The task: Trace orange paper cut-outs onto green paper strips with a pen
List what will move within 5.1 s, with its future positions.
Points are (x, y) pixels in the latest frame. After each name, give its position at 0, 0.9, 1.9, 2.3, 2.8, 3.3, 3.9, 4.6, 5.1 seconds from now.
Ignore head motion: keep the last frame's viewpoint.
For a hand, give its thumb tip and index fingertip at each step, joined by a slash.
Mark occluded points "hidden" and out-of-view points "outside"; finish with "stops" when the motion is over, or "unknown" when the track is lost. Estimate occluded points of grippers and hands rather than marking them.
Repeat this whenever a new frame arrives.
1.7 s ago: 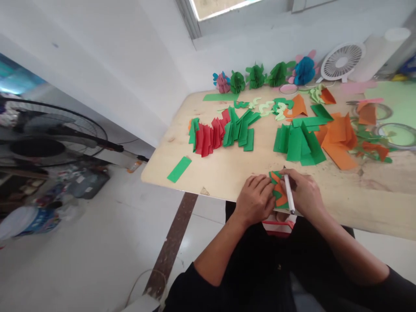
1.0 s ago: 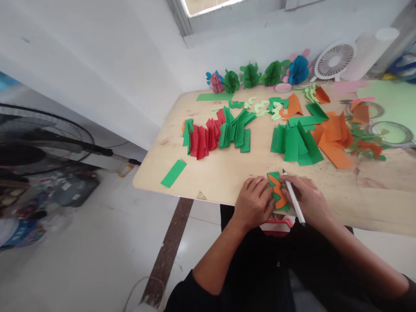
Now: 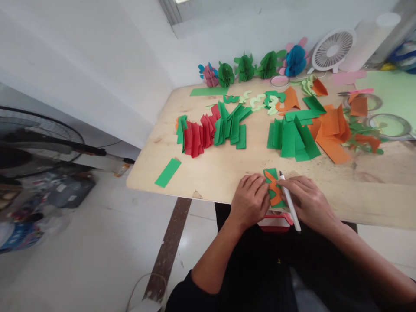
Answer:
white pen: (290, 202) (288, 201) (284, 195) (286, 200) (288, 207) stops
left hand: (269, 194)/(271, 187) (268, 191)/(269, 188) (269, 191)/(270, 187) (269, 190)/(269, 187) (270, 191)/(269, 188) (273, 195)/(270, 188) (272, 195)/(269, 189) (272, 194)/(269, 188) (274, 212)/(270, 197)
right hand: (288, 193)/(275, 180) (286, 193)/(274, 182) (282, 186)/(272, 175) (283, 193)/(272, 179) (285, 199)/(275, 186) stops

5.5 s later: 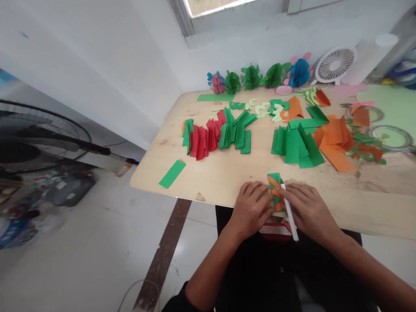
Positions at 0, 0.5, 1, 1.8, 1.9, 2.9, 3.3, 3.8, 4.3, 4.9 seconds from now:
left hand: (275, 208)/(275, 199) (279, 210)/(275, 193) (272, 196)/(272, 187) stops

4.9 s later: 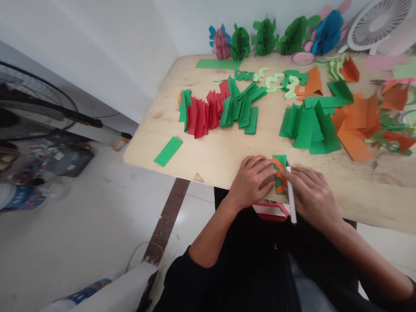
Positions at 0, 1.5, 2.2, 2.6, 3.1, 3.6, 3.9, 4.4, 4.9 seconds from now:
left hand: (276, 183)/(278, 175) (278, 195)/(278, 183) (280, 190)/(279, 177) stops

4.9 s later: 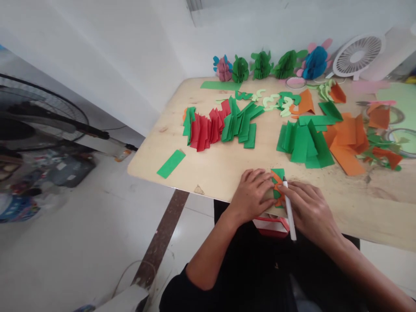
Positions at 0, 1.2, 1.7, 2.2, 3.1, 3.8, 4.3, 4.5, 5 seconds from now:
white pen: (289, 209) (289, 209) (309, 179) (304, 176) (302, 179) (307, 188) (312, 199) (313, 202) (314, 203)
right hand: (290, 201)/(277, 188) (289, 201)/(276, 187) (283, 174)/(278, 169) (278, 172)/(277, 170) (278, 173)/(276, 171) (284, 178)/(282, 177) (289, 187)/(286, 185) (290, 190)/(287, 188) (292, 191)/(288, 189)

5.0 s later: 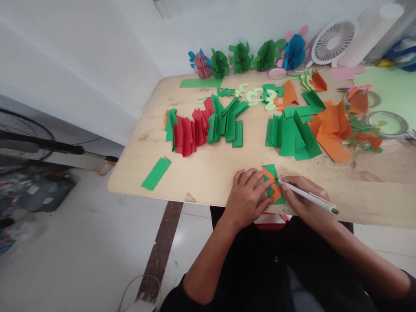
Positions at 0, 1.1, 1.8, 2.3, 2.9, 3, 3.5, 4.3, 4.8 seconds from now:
white pen: (307, 196) (310, 195) (312, 190) (310, 191) (310, 194) (312, 195) (315, 200) (316, 202) (319, 206)
right hand: (285, 186)/(281, 185) (284, 187)/(282, 187) (284, 186)/(282, 185) (284, 187)/(281, 187) (285, 188)/(282, 188) (285, 189)/(283, 188) (288, 191)/(286, 191) (289, 193)/(287, 192) (292, 196)/(289, 196)

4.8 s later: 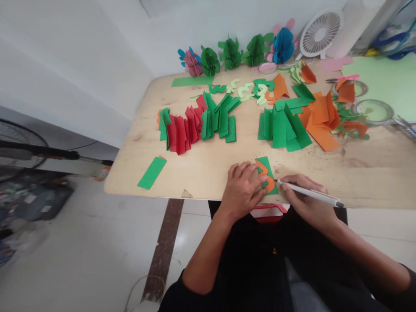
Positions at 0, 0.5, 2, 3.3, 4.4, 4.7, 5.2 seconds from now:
white pen: (309, 192) (317, 197) (301, 206) (310, 203) (311, 200) (312, 199) (314, 197)
right hand: (284, 185)/(281, 185) (286, 189)/(283, 188) (274, 199)/(272, 199) (282, 196)/(279, 196) (284, 193)/(281, 194) (284, 192)/(283, 194) (285, 189)/(284, 191)

